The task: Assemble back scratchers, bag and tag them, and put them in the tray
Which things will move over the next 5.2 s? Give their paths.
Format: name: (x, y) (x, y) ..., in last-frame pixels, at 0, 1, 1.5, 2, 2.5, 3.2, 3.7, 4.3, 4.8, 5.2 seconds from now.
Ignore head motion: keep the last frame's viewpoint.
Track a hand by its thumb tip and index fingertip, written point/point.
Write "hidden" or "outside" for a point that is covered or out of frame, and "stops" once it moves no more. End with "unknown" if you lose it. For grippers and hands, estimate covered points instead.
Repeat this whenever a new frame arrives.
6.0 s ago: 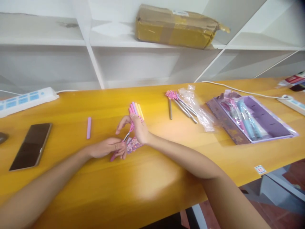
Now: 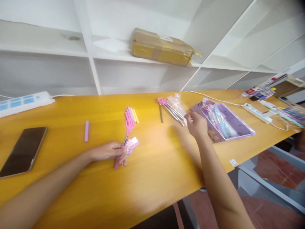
pink back scratcher with pink grip: (124, 144) (117, 134) (115, 128) (123, 135) (160, 120) (142, 147) (143, 148) (133, 140) (127, 136) (120, 132)
clear plastic bag: hidden (173, 88) (97, 119) (114, 122) (112, 124) (99, 117) (102, 119) (98, 115) stops
left hand: (126, 150)/(121, 164) (121, 135)/(125, 135) (120, 134)/(121, 131) (126, 142)/(127, 141) (124, 138)/(122, 141) (117, 129)/(117, 133) (125, 138)/(124, 137) (121, 133)/(121, 134) (118, 130)/(118, 131) (118, 130)/(119, 130)

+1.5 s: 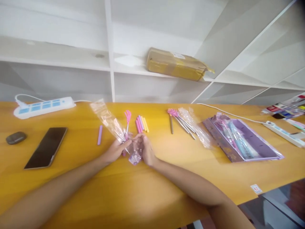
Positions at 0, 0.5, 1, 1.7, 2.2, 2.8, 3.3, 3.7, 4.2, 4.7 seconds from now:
pink back scratcher with pink grip: (126, 134) (134, 142) (173, 131) (152, 156) (152, 158) (143, 148) (137, 143) (131, 139) (133, 148) (132, 141)
clear plastic bag: (112, 124) (127, 129) (125, 130) (114, 123) (116, 125) (113, 120) (112, 121) (113, 122) (126, 131) (128, 133)
left hand: (132, 140)/(131, 137) (137, 149)/(137, 149) (135, 145)/(133, 148) (129, 136)/(128, 139) (135, 145)/(134, 144) (133, 140)/(132, 140) (130, 136)/(129, 137) (130, 136)/(130, 137) (142, 160)/(142, 161) (142, 160)/(142, 160)
right hand: (145, 136)/(135, 140) (136, 140)/(132, 142) (174, 129)/(166, 138) (148, 155)/(148, 156) (148, 155)/(147, 156) (149, 152)/(149, 156) (149, 152)/(148, 155) (147, 156)/(145, 157) (143, 165)/(149, 163) (142, 167)/(152, 162)

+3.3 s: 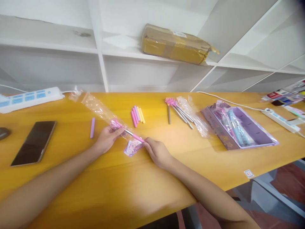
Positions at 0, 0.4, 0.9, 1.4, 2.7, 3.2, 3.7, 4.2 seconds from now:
pink back scratcher with pink grip: (132, 135) (125, 131) (127, 140) (126, 133) (132, 134) (132, 132) (134, 134) (135, 135)
clear plastic bag: (102, 113) (104, 114) (119, 123) (122, 124) (128, 126) (128, 125) (131, 126) (132, 127)
left hand: (123, 128)/(123, 129) (124, 128)/(124, 129) (137, 152)/(137, 153) (136, 152)/(137, 152) (136, 159)/(138, 138) (136, 154)/(138, 137) (136, 156)/(140, 137) (136, 155)/(140, 139)
right hand: (144, 143)/(144, 146) (142, 148)/(141, 149) (138, 157)/(144, 154) (137, 159)/(147, 153) (141, 155)/(140, 152) (140, 152)/(141, 143) (138, 158)/(146, 156) (140, 153)/(148, 157)

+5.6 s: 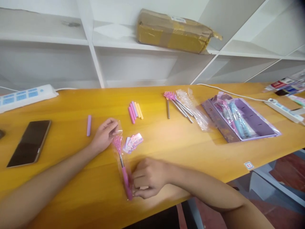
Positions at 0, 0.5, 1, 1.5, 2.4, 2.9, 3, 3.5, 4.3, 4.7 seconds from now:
pink back scratcher with pink grip: (123, 167) (129, 178) stops
clear plastic bag: (122, 162) (131, 174) stops
small pink printed tag: (137, 138) (138, 138) (139, 137) (139, 133) (138, 133) (125, 126) (125, 128) (122, 129) (123, 132) (125, 132)
left hand: (119, 123)/(117, 127) (123, 128)/(123, 128) (125, 147)/(126, 137) (127, 143)/(129, 130) (125, 132)/(123, 129) (122, 128)/(119, 125) (122, 128)/(119, 125) (124, 129)/(121, 127) stops
right hand: (135, 191)/(141, 184) (139, 141)/(138, 134) (140, 141)/(141, 134) (143, 133)/(142, 133) (144, 137)/(145, 136) (133, 127)/(130, 127) (133, 128)/(131, 128) (130, 131)/(133, 131) stops

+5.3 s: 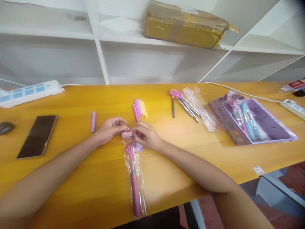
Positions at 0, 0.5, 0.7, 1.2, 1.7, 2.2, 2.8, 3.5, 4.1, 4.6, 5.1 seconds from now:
pink back scratcher with pink grip: (134, 176) (134, 176) (134, 176) (133, 170) (132, 171) (114, 172) (116, 173) (116, 172) (123, 171) (128, 170) (128, 171)
clear plastic bag: (135, 173) (135, 173) (135, 173) (134, 168) (133, 169) (114, 174) (116, 173) (117, 173) (123, 172) (129, 170) (129, 171)
left hand: (128, 128)/(126, 124) (127, 127)/(125, 124) (128, 128)/(125, 125) (129, 132)/(128, 126) (130, 136)/(131, 130) (129, 138)/(130, 135) (130, 139)/(130, 135) (130, 138)/(130, 133) (131, 133)/(131, 130) stops

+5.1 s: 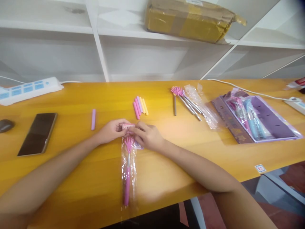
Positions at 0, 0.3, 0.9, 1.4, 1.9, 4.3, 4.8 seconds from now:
pink back scratcher with pink grip: (128, 169) (127, 169) (124, 169) (120, 168) (119, 165) (247, 112) (247, 112)
clear plastic bag: (129, 169) (127, 169) (125, 169) (121, 168) (119, 167) (247, 110) (247, 110)
small pink printed tag: (128, 127) (129, 127) (129, 128) (128, 128) (129, 130) (246, 89) (246, 89)
left hand: (129, 132)/(131, 128) (130, 132)/(131, 128) (129, 132)/(131, 129) (129, 133)/(128, 129) (126, 133)/(130, 128) (122, 117)/(126, 124) (123, 117)/(126, 126)
right hand: (136, 133)/(130, 129) (134, 134)/(130, 129) (135, 133)/(132, 130) (142, 133)/(139, 135) (141, 133)/(138, 135) (198, 86)/(197, 87) unknown

